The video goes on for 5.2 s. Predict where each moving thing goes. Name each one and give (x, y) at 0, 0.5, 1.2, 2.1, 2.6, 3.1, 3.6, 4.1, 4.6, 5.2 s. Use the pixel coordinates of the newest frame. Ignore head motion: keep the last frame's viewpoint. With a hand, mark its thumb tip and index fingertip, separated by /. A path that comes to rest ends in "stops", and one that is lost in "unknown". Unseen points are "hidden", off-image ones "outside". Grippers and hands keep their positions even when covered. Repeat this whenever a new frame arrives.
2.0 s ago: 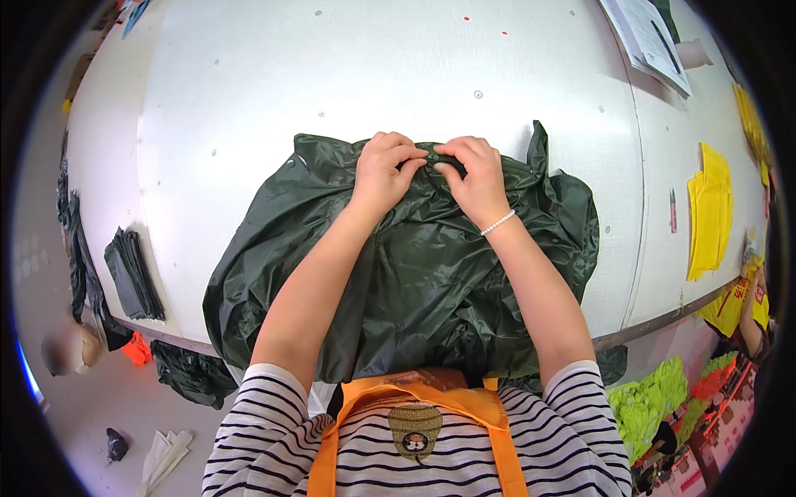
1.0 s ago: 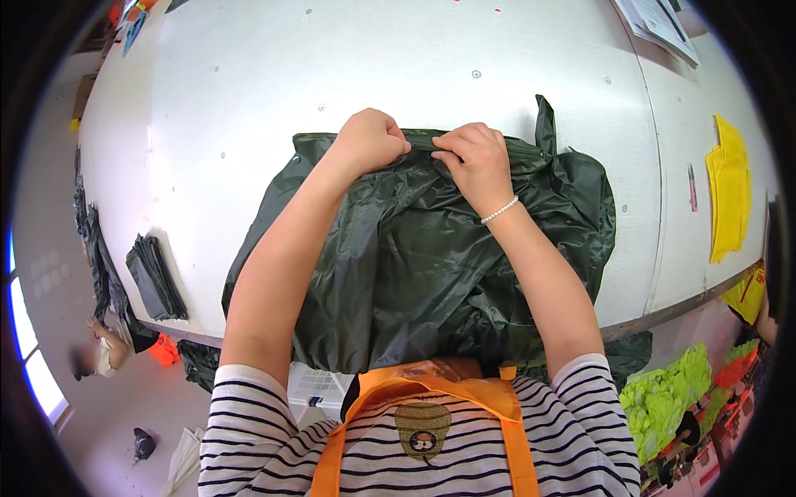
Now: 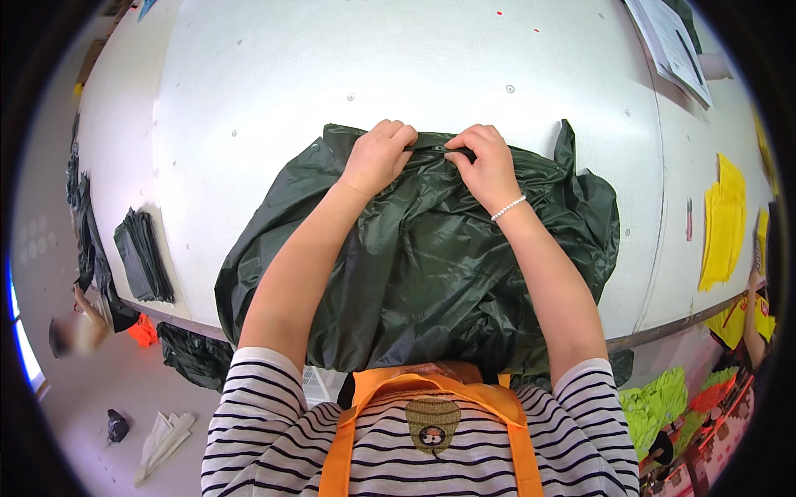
dark green rain jacket: (420, 251) (422, 250) (425, 254) (427, 256) (420, 250) (449, 245) (421, 295) (404, 344) (404, 347) (396, 364)
small pink thread snips: (689, 220) (689, 220) (689, 220) (689, 220) (689, 220) (687, 212) (669, 229) (458, 355) (449, 378) (398, 446)
left hand: (409, 151)/(411, 142) (413, 154)/(410, 141) (440, 154)/(428, 148) (437, 143)/(428, 144) (346, 121)/(324, 107) (316, 134)/(331, 132) (320, 172)/(342, 165) (318, 211)/(349, 199) (307, 227)/(336, 212) (300, 248)/(335, 230)
right hand: (451, 155)/(453, 147) (444, 153)/(449, 148) (450, 154)/(452, 148) (450, 152)/(455, 144) (459, 153)/(462, 142) (680, 222)/(685, 216) (528, 166)/(533, 157) (435, 216)/(448, 213) (462, 270)/(480, 244) (427, 283)/(441, 267)

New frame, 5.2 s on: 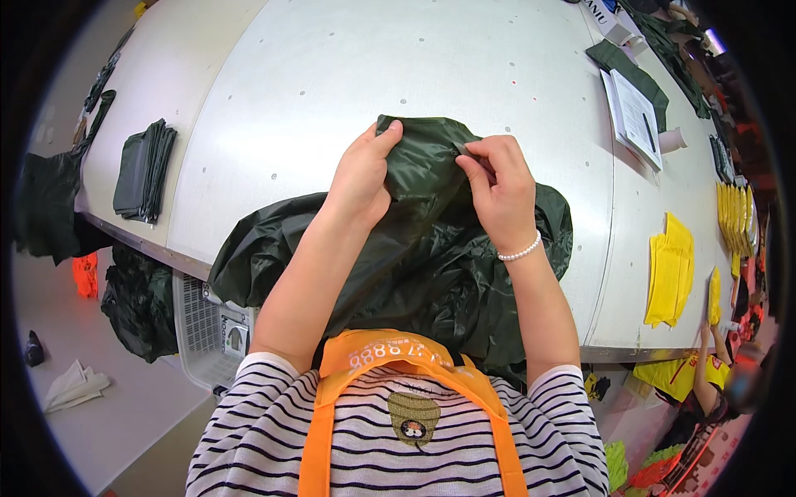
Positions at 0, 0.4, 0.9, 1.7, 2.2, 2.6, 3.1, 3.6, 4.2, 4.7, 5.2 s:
dark green rain jacket: (410, 246) (401, 250) (387, 266) (425, 269) (387, 286) (389, 290) (388, 290) (388, 287) (415, 268) (420, 267) (438, 260)
small pink thread snips: (475, 159) (476, 167) (477, 177) (371, 248) (408, 273) (408, 269) (399, 262) (408, 248) (457, 190) (486, 156) (557, 162)
left hand: (394, 122)/(414, 124) (421, 170)/(398, 156) (390, 173)/(397, 161) (361, 217)/(364, 207) (367, 213)/(372, 199) (375, 212)/(380, 197) (385, 210)/(390, 202) (385, 213)/(386, 203) (338, 210)/(348, 202) (397, 164)/(398, 164) (374, 162)/(377, 156)
right hand: (463, 159)/(473, 150) (467, 146)/(473, 150) (476, 157)/(503, 140) (376, 218)/(383, 206) (389, 220)/(416, 185) (396, 218)/(411, 205) (401, 214)/(413, 198) (413, 206)/(423, 194) (417, 175)/(399, 158) (433, 147)/(433, 150) (543, 154)/(541, 157)

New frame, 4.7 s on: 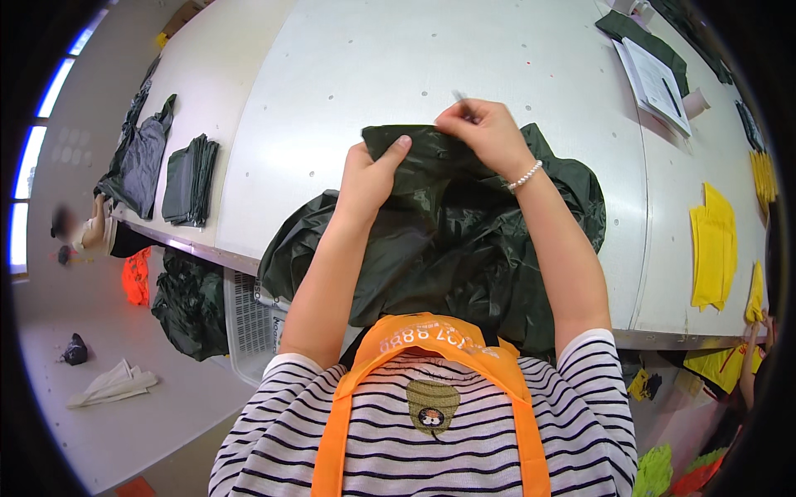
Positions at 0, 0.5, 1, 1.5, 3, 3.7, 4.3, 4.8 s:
dark green rain jacket: (442, 236) (462, 230) (463, 232) (490, 249) (431, 243) (405, 421) outside (350, 146)
small pink thread snips: (466, 108) (580, 131) hidden hidden (666, 235) stops
left hand: (407, 140)/(411, 141) (388, 141)/(393, 137) (377, 138)/(339, 118) (517, 174)/(527, 181) (501, 241)/(509, 239) (294, 489)/(318, 486) (280, 475)/(235, 433) (99, 44)/(120, 40)
right hand: (441, 122)/(443, 126) (566, 128)/(566, 132) (553, 160)/(560, 154) (567, 224)/(566, 205) (537, 282)/(517, 254) (542, 364)/(548, 343) unknown

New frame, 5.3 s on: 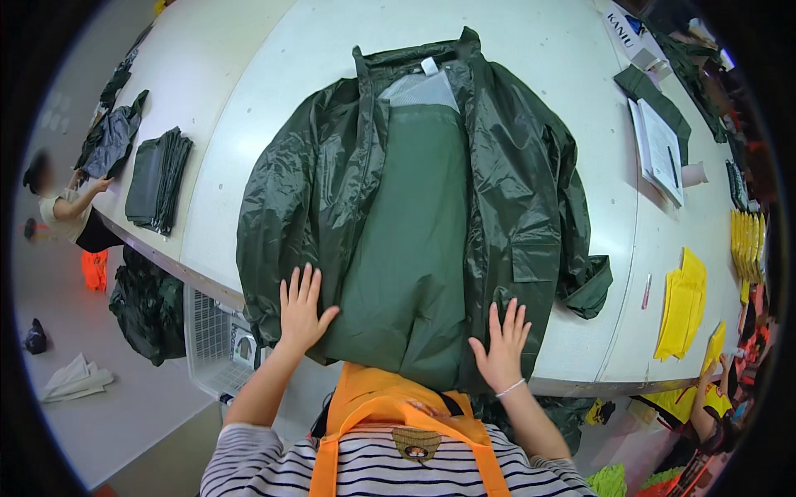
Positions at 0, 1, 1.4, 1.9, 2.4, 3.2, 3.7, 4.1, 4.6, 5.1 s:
dark green rain jacket: (417, 211) (390, 218) (397, 221) (426, 221) (427, 240) (429, 235) (420, 244) (413, 232) (418, 234) (412, 239)
left hand: (338, 306)/(321, 268) (293, 247)/(307, 250) (304, 262)/(312, 266) (313, 267)/(301, 248) (339, 296)/(365, 297) (350, 298)/(366, 294) (361, 305)/(382, 300) (400, 306)/(407, 307) (408, 308)/(414, 310) (409, 308)/(413, 311)
right hand: (475, 333)/(495, 299) (325, 265)/(324, 262) (337, 270)/(353, 262) (340, 293)/(346, 294) (361, 299)/(364, 300) (521, 312)/(520, 297) (474, 316)/(476, 331) (415, 314)/(419, 323) (428, 319)/(437, 313) (401, 327)/(411, 330)

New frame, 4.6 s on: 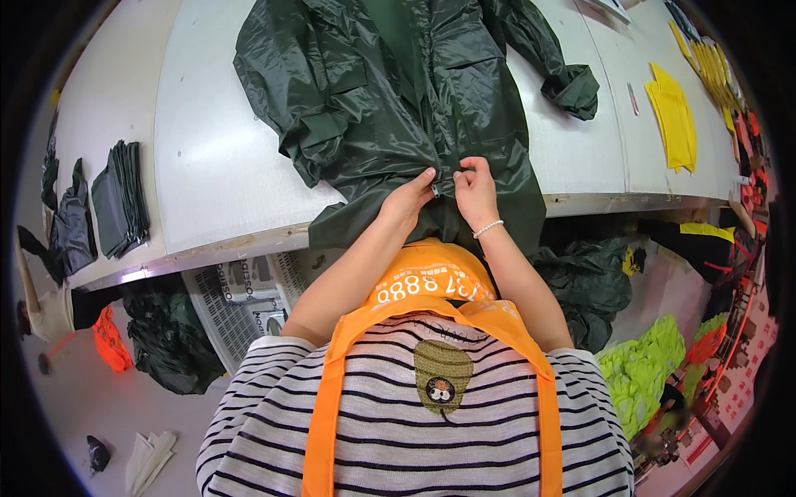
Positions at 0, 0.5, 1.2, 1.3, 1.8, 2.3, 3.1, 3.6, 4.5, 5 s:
dark green rain jacket: (410, 93) (407, 101) (407, 102) (408, 102) (407, 104) (401, 88) (372, 117) (378, 99) (374, 77) (365, 79)
left hand: (431, 170)/(438, 172) (433, 170)/(437, 174) (427, 175)/(431, 177) (429, 175)/(432, 178) (428, 177)/(434, 186) (426, 200)/(428, 207) (426, 300)/(422, 308) (351, 47)/(341, 38) (367, 12)/(363, 20) (350, 44)/(333, 55)
right hand: (456, 173)/(462, 165) (433, 192)/(443, 192) (448, 189)/(446, 192) (445, 189)/(443, 192) (440, 186)/(439, 188) (443, 198)/(441, 194) outside (370, 7)/(370, 6) (370, 17)/(372, 15) (364, 71)/(373, 53)

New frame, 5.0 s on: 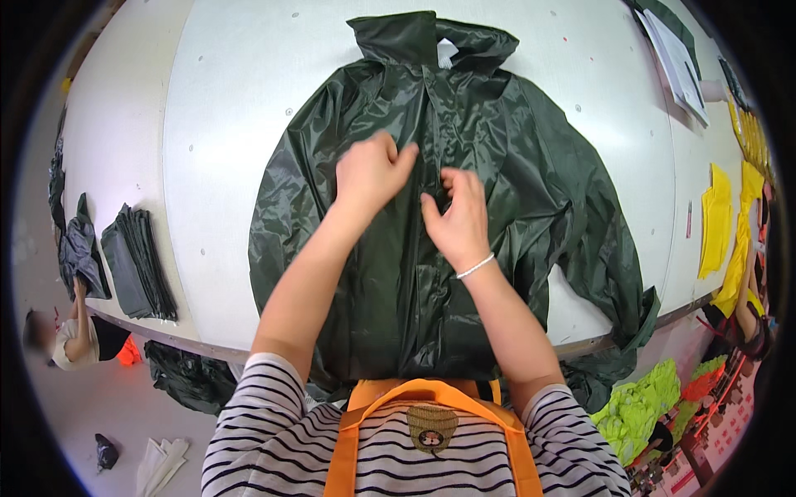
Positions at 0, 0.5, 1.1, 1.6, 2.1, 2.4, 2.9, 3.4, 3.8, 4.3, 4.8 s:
dark green rain jacket: (429, 211) (427, 218) (424, 221) (440, 229) (443, 213) (446, 207) (448, 205) (442, 208) (448, 226) (455, 226) (463, 220)
left hand: (413, 150)/(389, 159) (420, 178)/(415, 196) (325, 217)/(299, 183) (316, 194)/(288, 160) (329, 231)/(297, 201) (416, 208)/(400, 204) (447, 211)/(440, 229) (438, 170)/(430, 180) (300, 288)/(296, 286) (318, 304)/(325, 292) (285, 298)/(289, 299)
right hand: (429, 198)/(443, 174) (424, 198)/(423, 189) (609, 229)/(651, 217) (667, 166)/(683, 146) (581, 221)/(604, 199) (453, 233)/(467, 212) (453, 224)/(457, 216) (437, 186)/(444, 183) (576, 290)/(578, 288) (582, 299)/(573, 284) (593, 288)/(583, 281)

